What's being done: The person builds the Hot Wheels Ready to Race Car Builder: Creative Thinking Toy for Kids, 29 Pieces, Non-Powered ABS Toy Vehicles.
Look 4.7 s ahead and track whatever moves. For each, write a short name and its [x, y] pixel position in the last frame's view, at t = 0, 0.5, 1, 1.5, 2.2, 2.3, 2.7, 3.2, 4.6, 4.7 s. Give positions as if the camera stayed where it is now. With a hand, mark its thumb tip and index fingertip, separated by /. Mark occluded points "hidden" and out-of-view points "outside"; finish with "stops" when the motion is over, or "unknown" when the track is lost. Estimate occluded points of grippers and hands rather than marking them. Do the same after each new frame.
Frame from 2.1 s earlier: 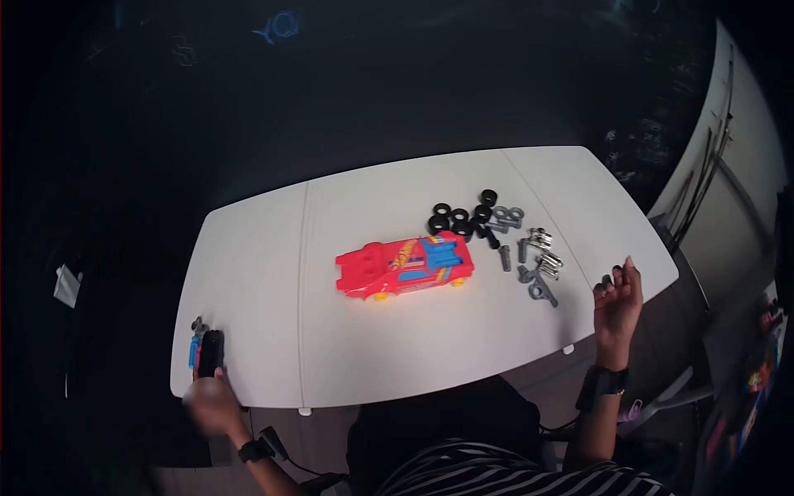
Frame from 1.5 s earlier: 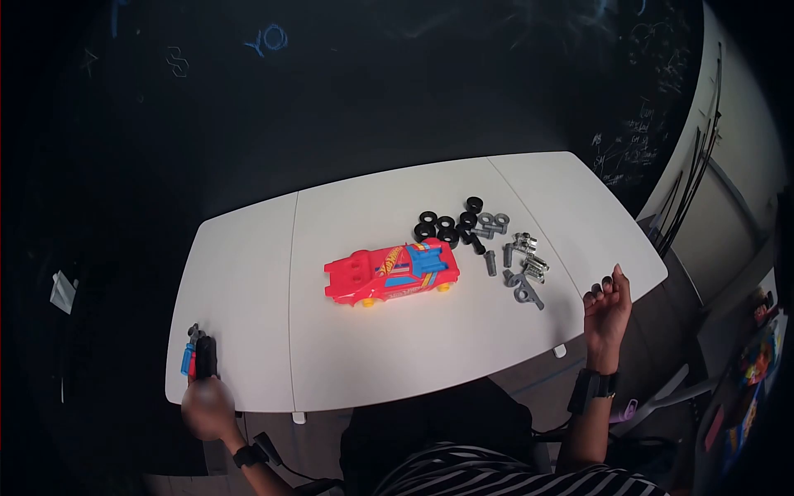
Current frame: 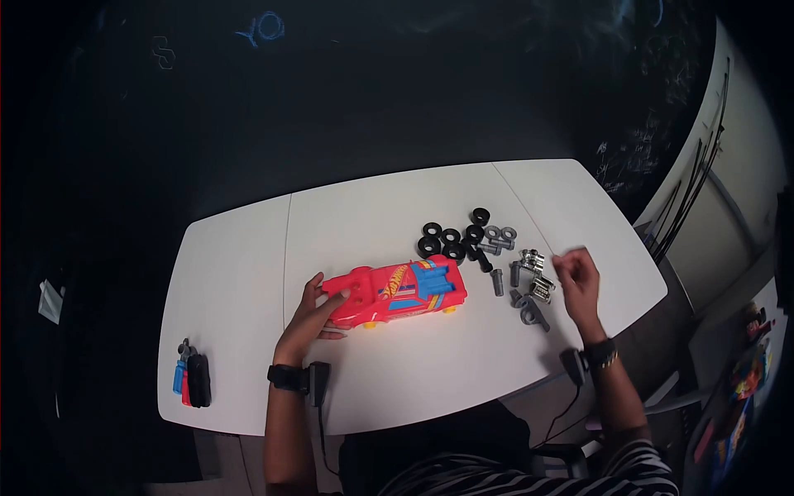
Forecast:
red toy car body: [395, 293] [385, 300] [371, 291] [363, 292] stops
small black tire: [474, 233] [481, 229] [452, 229] [425, 274] [426, 269] [426, 268] [424, 265] stops
gray wheel rim ring: [493, 232] [493, 232] [493, 232] [493, 232] [475, 223] [472, 221] [425, 267] stops
gray plastic bolt: [502, 243] [502, 243] [502, 243] [502, 243] [502, 243] [502, 243] [502, 243] [505, 244] [429, 265] [426, 267]
left hand: [348, 287]/[320, 275] [331, 307]/[327, 293] [301, 300]/[312, 296] [301, 304]/[311, 302] [290, 298]/[308, 299] [289, 297]/[308, 298] [291, 298]/[307, 300] [294, 298]/[306, 300] stops
right hand: [554, 256]/[561, 261] [486, 232]/[478, 215] [459, 242]/[453, 214] [433, 285]/[421, 255] [488, 231]/[494, 220] [470, 230]/[472, 213] [431, 282]/[418, 250] [515, 246]/[514, 231] [426, 259]/[437, 256] [419, 267]/[432, 265]

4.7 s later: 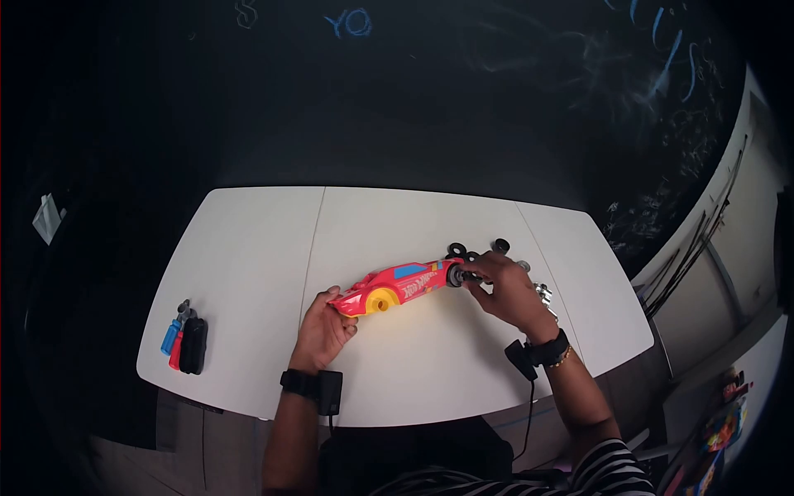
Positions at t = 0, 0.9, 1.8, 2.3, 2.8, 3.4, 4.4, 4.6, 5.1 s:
red toy car body: [398, 284] [397, 286] [401, 286] [395, 277] [386, 265] [390, 268] [387, 262] stops
small black tire: [455, 275] [455, 276] [457, 280] [450, 266] [439, 247] stops
large black tire: hidden hidden hidden [478, 271] [415, 287] [378, 289] stops
black wheel rim ring: [475, 258] [475, 258] [475, 258] [475, 258] [475, 258] hidden [392, 292] [384, 293] [384, 291]
gray wheel rim ring: [458, 275] [458, 275] [465, 280] [457, 267] [444, 247] hidden [446, 250] stops
gray plastic bolt: [464, 275] [465, 275] [467, 279] [459, 267] [446, 247] hidden [448, 250] stops
right hand: [462, 272]/[470, 274] [461, 276]/[468, 274] [476, 272]/[475, 269] [475, 284]/[481, 258] [414, 308]/[411, 268] [443, 242]/[448, 224] [394, 306]/[388, 272] [384, 309]/[380, 276] [383, 306]/[383, 274]

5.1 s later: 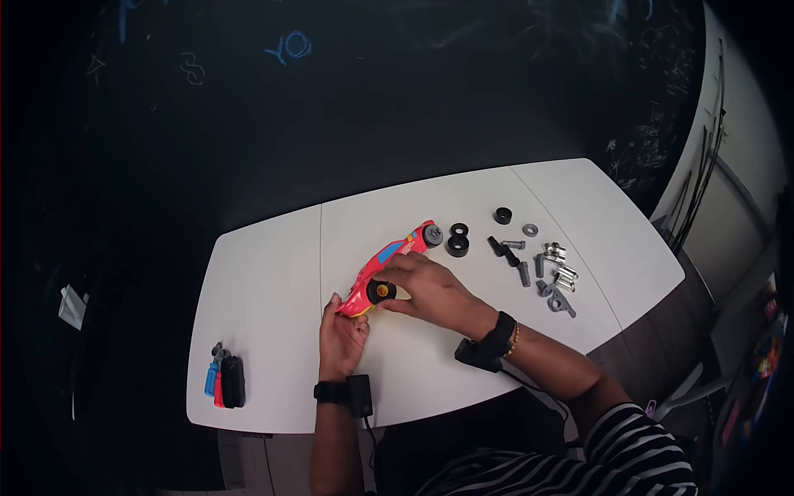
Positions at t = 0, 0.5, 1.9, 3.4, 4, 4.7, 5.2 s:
red toy car body: [386, 259] [386, 266] [384, 261] [386, 262] [385, 262] [372, 274] [376, 255]
small black tire: [432, 234] [431, 235] [433, 234] [436, 238] [433, 236] [395, 275] [361, 308]
large black tire: [380, 290] [380, 289] [382, 290] [380, 293] [379, 293] [392, 291] [426, 256]
black plastic bolt: [496, 246] [495, 244] [382, 290] [385, 293] [384, 291] hidden hidden
left hand: [331, 290]/[345, 296] [331, 290]/[346, 294] [334, 291]/[348, 292] [333, 291]/[349, 293] [332, 290]/[349, 292] [312, 294]/[333, 292] [303, 301]/[353, 280]
right hand: [386, 304]/[379, 275] [487, 248]/[490, 231] [385, 278]/[401, 273] [379, 287]/[396, 290] [390, 298]/[390, 280] [388, 287]/[363, 265] [393, 274]/[408, 210]

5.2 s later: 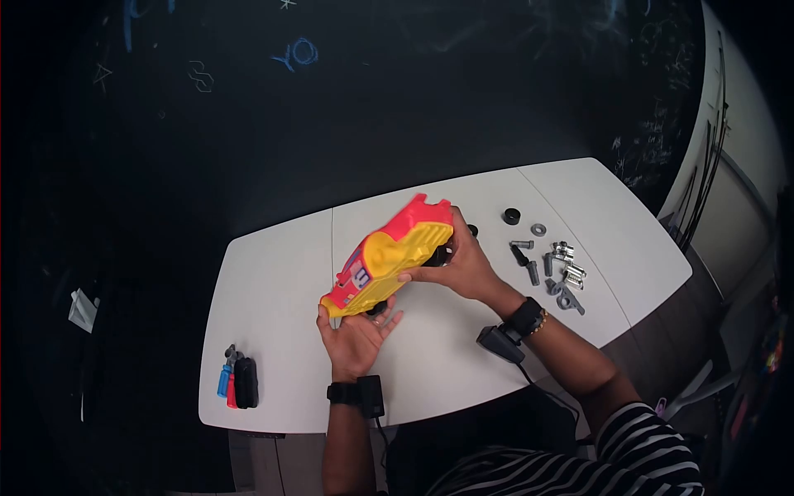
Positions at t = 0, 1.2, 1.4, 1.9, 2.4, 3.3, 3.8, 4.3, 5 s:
red toy car body: [388, 255] [393, 278] [396, 274] stops
black wheel rim ring: [473, 231] [473, 231] [473, 231] [467, 231] [447, 237] [436, 260] stops
black plastic bolt: [519, 255] [519, 255] [519, 255] hidden hidden hidden [504, 252] [451, 256] [435, 258]
left hand: [317, 301]/[365, 280] [356, 299]/[344, 285] [358, 298]/[347, 286] [357, 296]/[349, 287] [356, 296]/[349, 287] [357, 296]/[350, 287] [357, 296]/[350, 288] [354, 295]/[349, 287] [363, 298]/[350, 288]
right hand: [406, 273]/[419, 211] [445, 283]/[442, 258] [442, 279]/[433, 251] [470, 228]/[466, 212] [446, 246]/[444, 221] [470, 243]/[474, 218] [511, 263]/[508, 251] [456, 260]/[452, 249] [440, 249]/[453, 251]

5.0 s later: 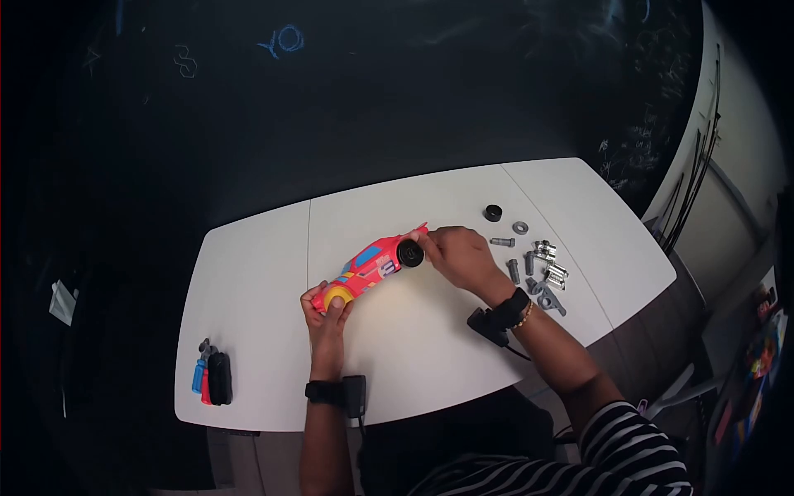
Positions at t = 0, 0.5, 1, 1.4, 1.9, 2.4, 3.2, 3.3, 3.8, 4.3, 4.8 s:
left hand: [336, 294]/[324, 283] [340, 294]/[324, 281] [340, 293]/[325, 282] [337, 293]/[323, 282] [330, 292]/[324, 281] [315, 292]/[324, 284] stops

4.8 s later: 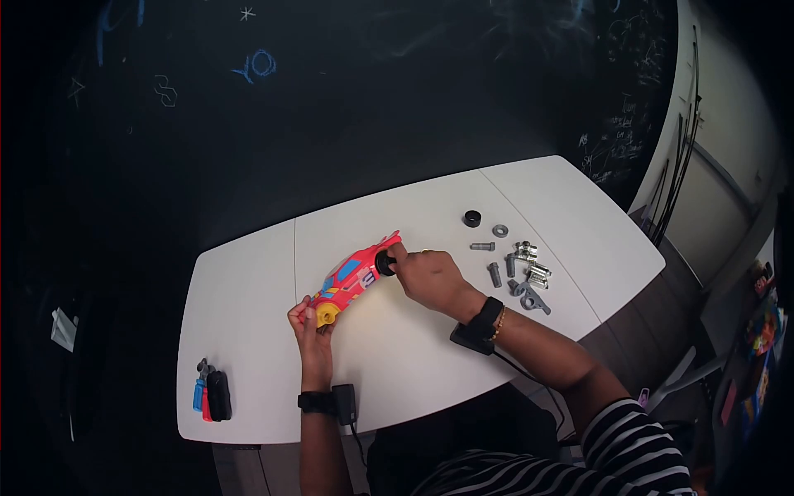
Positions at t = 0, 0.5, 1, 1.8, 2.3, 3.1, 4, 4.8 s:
small black tire: [471, 218] [471, 218] [471, 218] [364, 270] [326, 313] stops
gray wheel rim ring: [500, 231] [500, 231] [500, 231] [500, 231] [500, 231] [493, 226] [323, 313] [330, 310]
right hand: [395, 264]/[397, 253] [392, 264]/[395, 250] [412, 233]/[421, 245] [375, 285]/[362, 258] [336, 329]/[319, 300] [494, 229]/[484, 218] [333, 322]/[314, 295] [491, 248]/[485, 233]

